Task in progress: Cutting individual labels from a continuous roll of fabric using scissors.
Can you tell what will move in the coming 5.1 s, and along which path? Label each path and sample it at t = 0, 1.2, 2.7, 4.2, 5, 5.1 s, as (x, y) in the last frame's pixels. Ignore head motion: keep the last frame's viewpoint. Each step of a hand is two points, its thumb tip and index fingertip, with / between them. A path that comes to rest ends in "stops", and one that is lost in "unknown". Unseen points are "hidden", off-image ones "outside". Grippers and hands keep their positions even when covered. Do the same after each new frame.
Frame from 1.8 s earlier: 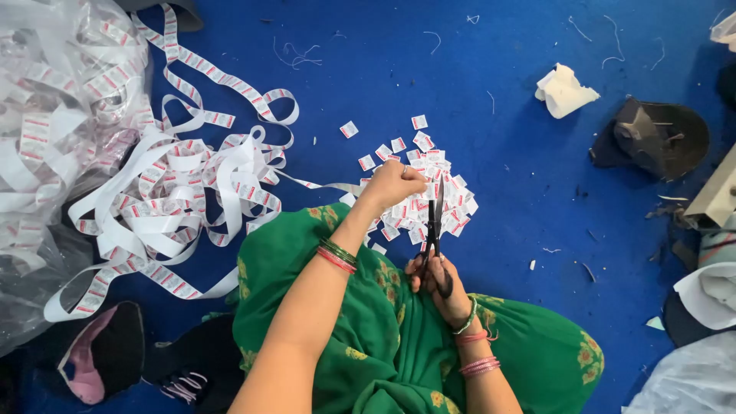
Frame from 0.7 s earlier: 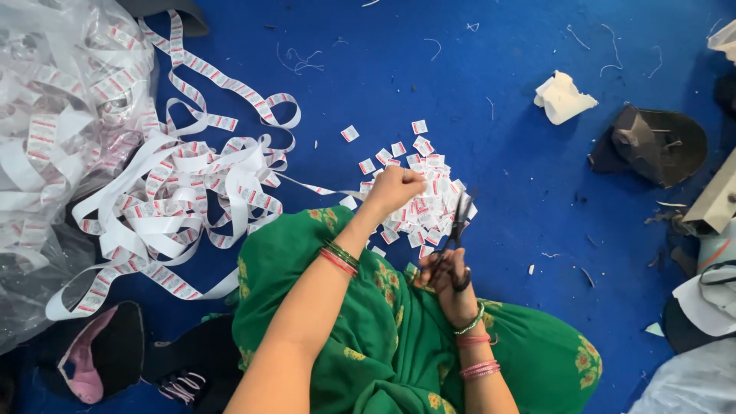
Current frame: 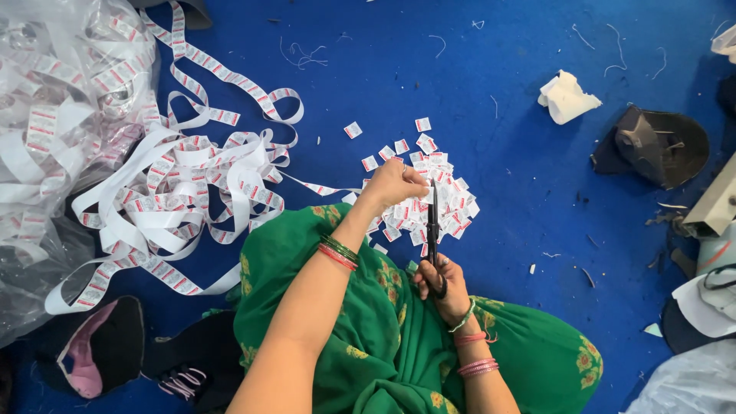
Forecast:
black scissors: (432, 235) (433, 237) (432, 235) (435, 236) (462, 235) (446, 236)
right hand: (424, 263)/(422, 268) (425, 266)/(422, 272) (428, 261)/(418, 266) (427, 263)/(423, 268) (471, 255)/(444, 259) (455, 259)/(429, 267)

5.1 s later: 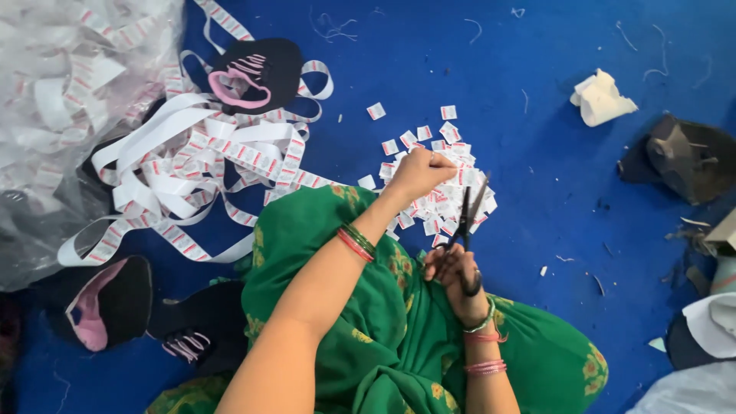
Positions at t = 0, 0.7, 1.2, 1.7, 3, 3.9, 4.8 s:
black scissors: (465, 229) (450, 228) (522, 236) (453, 231) (454, 231) (512, 232) (449, 231)
long white printed label strip: (459, 176) (455, 187) (461, 238) (456, 184) (455, 184) (458, 237) (450, 192)
left hand: (454, 172)/(454, 170) (454, 182)/(452, 177) (452, 231)/(449, 228) (452, 178)/(452, 174) (450, 179)/(449, 174) (449, 232)/(445, 228) (445, 188)/(445, 181)
right hand: (472, 253)/(444, 258) (437, 254)/(434, 259) (487, 246)/(486, 251) (454, 254)/(432, 255) (459, 252)/(431, 257) (478, 245)/(475, 248) (438, 258)/(436, 264)

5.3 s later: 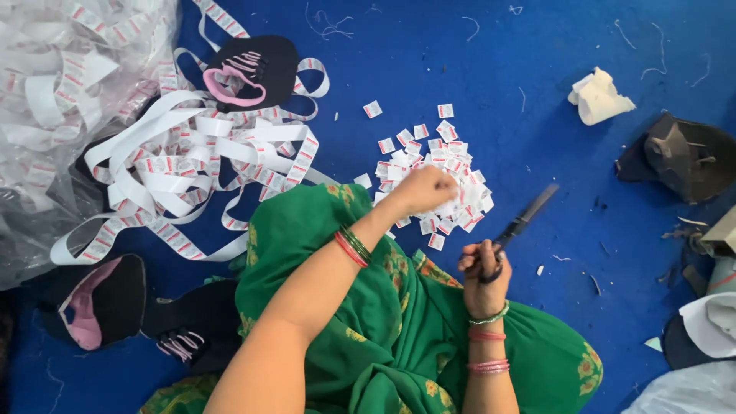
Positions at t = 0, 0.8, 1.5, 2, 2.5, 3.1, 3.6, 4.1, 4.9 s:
black scissors: (513, 229) (446, 227) (504, 230) (500, 228) (441, 230) (442, 230) (529, 239) (449, 229) (526, 235)
long white printed label strip: (457, 198) (453, 186) (463, 244) (460, 199) (446, 177) (446, 186) (468, 237) (453, 185) (462, 250)
left hand: (454, 201)/(451, 201) (449, 180)/(447, 175) (465, 241)/(469, 239) (459, 194)/(454, 197) (445, 170)/(444, 164) (445, 180)/(444, 173) (458, 232)/(458, 231) (451, 179)/(449, 176) (448, 249)/(449, 246)
right hand: (490, 243)/(479, 249) (438, 256)/(428, 257) (463, 248)/(473, 249) (479, 241)/(471, 248) (437, 258)/(422, 259) (428, 258)/(427, 263) (489, 247)/(489, 251) (448, 255)/(428, 256) (487, 253)/(491, 254)

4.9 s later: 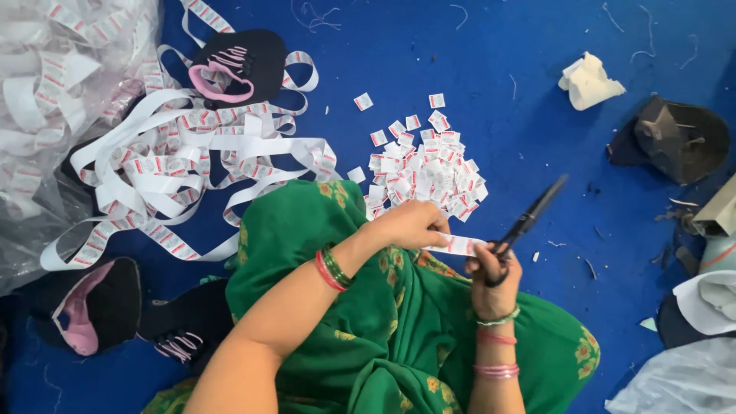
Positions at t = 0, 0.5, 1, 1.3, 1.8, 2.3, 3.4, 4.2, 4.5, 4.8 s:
black scissors: (520, 228) (450, 243) (446, 236) (443, 236) (483, 232) (443, 232) (443, 235) (513, 235) (472, 234) (446, 233)
long white printed label strip: (457, 245) (447, 181) (450, 194) (446, 194) (448, 189) (447, 192) (446, 188) (457, 248) (453, 180) (448, 186)
left hand: (442, 245)/(443, 242) (444, 173)/(441, 170) (444, 188)/(449, 185) (440, 188)/(443, 185) (444, 192)/(445, 190) (443, 187)/(443, 184) (440, 181)/(440, 177) (450, 243)/(448, 237) (449, 177)/(448, 174) (444, 182)/(445, 183)
right hand: (481, 247)/(485, 248) (454, 268)/(426, 272) (436, 262)/(423, 264) (427, 263)/(421, 264) (482, 253)/(453, 258) (433, 262)/(424, 266) (444, 260)/(424, 263) (480, 252)/(477, 255) (474, 259)/(452, 266) (440, 263)/(424, 264)

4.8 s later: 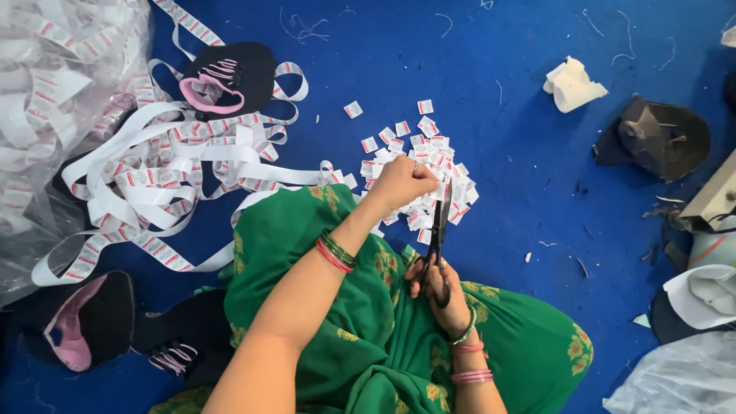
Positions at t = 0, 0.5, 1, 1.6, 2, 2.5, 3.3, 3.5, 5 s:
black scissors: (438, 236) (445, 235) (468, 232) (437, 234) (467, 236) (441, 237) (463, 238) (491, 239) (436, 239)
long white printed label strip: (439, 190) (435, 212) (439, 185) (437, 197) (436, 248) (437, 186) (438, 248) (443, 224) (437, 190)
left hand: (435, 185)/(436, 186) (434, 203)/(434, 201) (435, 182)/(436, 178) (434, 193)/(432, 189) (438, 240)/(441, 235) (434, 181)/(431, 179) (438, 236)/(439, 232) (433, 220)/(433, 213) (434, 185)/(433, 182)
right hand: (434, 265)/(418, 267) (435, 261)/(426, 268) (477, 255)/(446, 261) (424, 264)/(416, 267) (445, 255)/(444, 263) (448, 261)/(418, 267) (445, 256)/(437, 263) (469, 252)/(457, 258) (441, 264)/(414, 271)

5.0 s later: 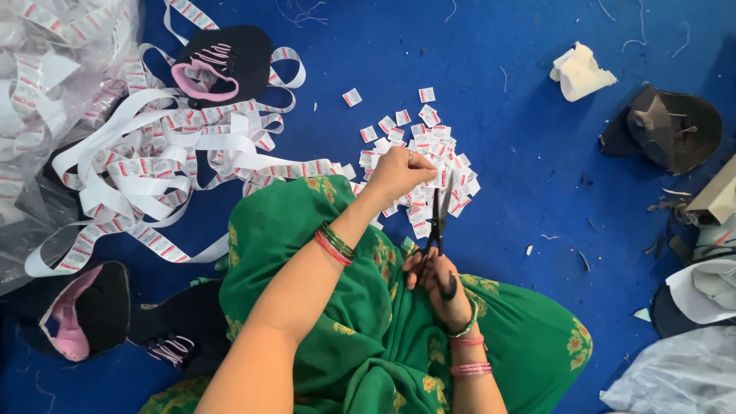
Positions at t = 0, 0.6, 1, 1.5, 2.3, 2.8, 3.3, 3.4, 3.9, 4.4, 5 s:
black scissors: (437, 230) (450, 228) (484, 228) (439, 228) (452, 229) (439, 229) (499, 234) (485, 227) (438, 227) (465, 229) (436, 227)
long white printed label strip: (438, 179) (435, 210) (443, 186) (441, 189) (442, 181) (439, 190) (449, 219) (443, 181) (440, 187) (440, 238) (440, 183)
left hand: (435, 175)/(434, 171) (439, 202)/(439, 197) (436, 184)/(439, 178) (437, 182)/(440, 179) (437, 178)/(438, 173) (434, 183)/(438, 181) (440, 221)/(439, 219) (438, 185)/(440, 179) (439, 180)/(439, 178) (443, 224)/(443, 218) (436, 176)/(436, 174)
right hand: (442, 255)/(414, 262) (440, 252)/(424, 261) (482, 246)/(452, 251) (432, 259)/(416, 262) (460, 255)/(433, 262) (427, 261)/(417, 265) (477, 245)/(467, 250) (483, 247)/(455, 252) (430, 258)/(419, 262) (446, 249)/(440, 257) (434, 253)/(414, 260)

